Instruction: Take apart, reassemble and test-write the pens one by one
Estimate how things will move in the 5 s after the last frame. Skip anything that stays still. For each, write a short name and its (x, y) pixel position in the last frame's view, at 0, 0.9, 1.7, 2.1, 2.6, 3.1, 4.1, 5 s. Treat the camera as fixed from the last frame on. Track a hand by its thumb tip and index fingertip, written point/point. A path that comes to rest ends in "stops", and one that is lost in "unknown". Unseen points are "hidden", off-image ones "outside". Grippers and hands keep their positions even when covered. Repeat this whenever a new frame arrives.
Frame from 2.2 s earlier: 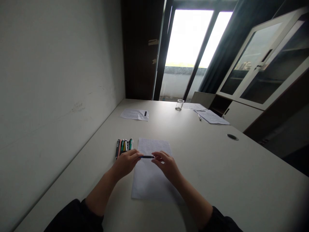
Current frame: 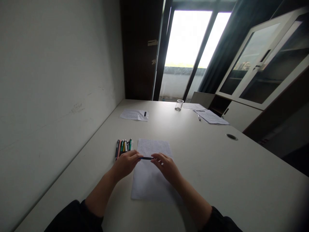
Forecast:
blue pen with dark grip: (144, 158) (144, 158) (145, 159) (145, 159) (146, 159) (146, 158) (150, 159) (152, 157)
right hand: (152, 160)/(151, 158) (153, 160)/(152, 161) (153, 160)/(152, 162) (154, 160)/(154, 165) (154, 160)/(155, 166) (155, 159)/(155, 165) (161, 160)/(162, 168) (164, 158)/(162, 158)

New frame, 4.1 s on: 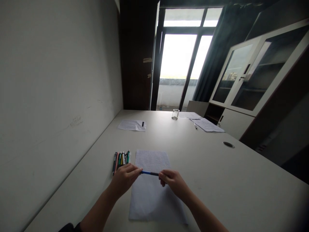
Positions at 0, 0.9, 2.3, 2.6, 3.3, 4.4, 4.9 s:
blue pen with dark grip: (148, 173) (150, 170) (151, 171) (151, 171) (151, 171) (154, 176) (177, 165)
left hand: (140, 174)/(144, 169) (139, 172)/(142, 168) (139, 172)/(141, 169) (139, 172)/(141, 169) (139, 172)/(141, 168) (145, 178)/(147, 174) (142, 179)/(146, 179)
right hand: (159, 174)/(161, 183) (162, 171)/(160, 171) (164, 172)/(162, 173) (164, 172)/(162, 173) (164, 173)/(162, 171) (160, 179)/(155, 175) (177, 162)/(182, 150)

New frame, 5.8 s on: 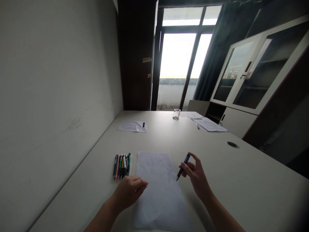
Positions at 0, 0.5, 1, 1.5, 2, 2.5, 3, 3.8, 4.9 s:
blue pen with dark grip: (183, 167) (184, 166) (184, 166) (184, 166) (184, 165) (168, 165) (151, 167) stops
left hand: (145, 185)/(149, 186) (139, 186)/(143, 187) (134, 187)/(139, 186) (135, 190)/(141, 188) (136, 191)/(142, 189) (140, 195)/(148, 190) (139, 195)/(147, 188) (137, 195)/(144, 181) (137, 195)/(143, 181)
right hand: (183, 164)/(189, 154) (185, 163)/(191, 153) (185, 163)/(190, 153) (185, 164)/(192, 153) (185, 163)/(192, 153) (166, 160)/(162, 162) (143, 167)/(143, 169) (142, 167)/(145, 172) (142, 167)/(144, 172)

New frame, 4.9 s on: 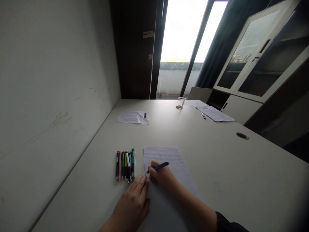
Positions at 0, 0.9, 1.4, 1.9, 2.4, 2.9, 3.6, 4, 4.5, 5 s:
blue pen with dark grip: (158, 168) (157, 168) (159, 169) (159, 169) (158, 169) (159, 169) (176, 158) (190, 158) (194, 160) (193, 160)
right hand: (149, 167)/(152, 173) (148, 168)/(152, 174) (148, 169)/(148, 170) (148, 167)/(152, 175) (149, 168)/(153, 175) (149, 168)/(153, 175) (168, 153)/(170, 162) (185, 153)/(192, 141) (189, 155)/(192, 143) (189, 156)/(190, 144)

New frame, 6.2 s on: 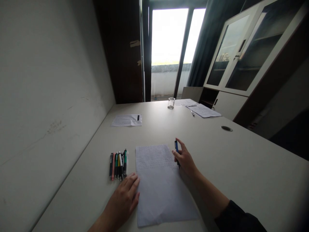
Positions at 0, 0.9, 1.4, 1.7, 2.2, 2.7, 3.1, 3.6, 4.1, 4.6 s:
blue pen with dark grip: (178, 154) (180, 159) stops
white pen with black grip: (121, 164) (121, 164) (121, 164) (121, 164) (121, 164) (120, 162) (117, 161) (130, 165) (129, 165) (127, 163)
left hand: (137, 192)/(143, 179) (137, 192)/(143, 179) (136, 192)/(143, 179) (132, 184)/(137, 180) (119, 164)/(117, 168) (123, 161)/(120, 166) (121, 158)/(118, 163) (130, 162)/(120, 150) (129, 162)/(119, 152) (127, 162)/(114, 153)
right hand: (174, 150)/(177, 139) (177, 155)/(175, 147) (176, 154)/(177, 147) (179, 152)/(179, 147) (181, 153)/(179, 147) (181, 153)/(179, 147) (181, 153)/(179, 147) (181, 153)/(180, 145) (171, 160)/(166, 156) (163, 170)/(157, 167)

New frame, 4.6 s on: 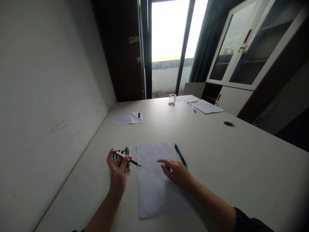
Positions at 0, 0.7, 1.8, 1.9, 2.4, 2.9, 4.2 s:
white pen with black grip: (127, 159) (126, 159) (141, 165) (143, 165) (146, 168) (147, 171) (146, 173)
left hand: (128, 157)/(115, 150) (127, 157)/(115, 151) (142, 165)/(133, 155) (143, 166)/(137, 158) (146, 171)/(148, 166) (145, 173)/(149, 171) (148, 176)/(149, 175)
right hand: (163, 166)/(157, 163) (162, 166)/(157, 163) (155, 170)/(155, 177) (156, 169)/(155, 176) (158, 169)/(159, 177) (159, 169)/(160, 177) (157, 174)/(156, 174)

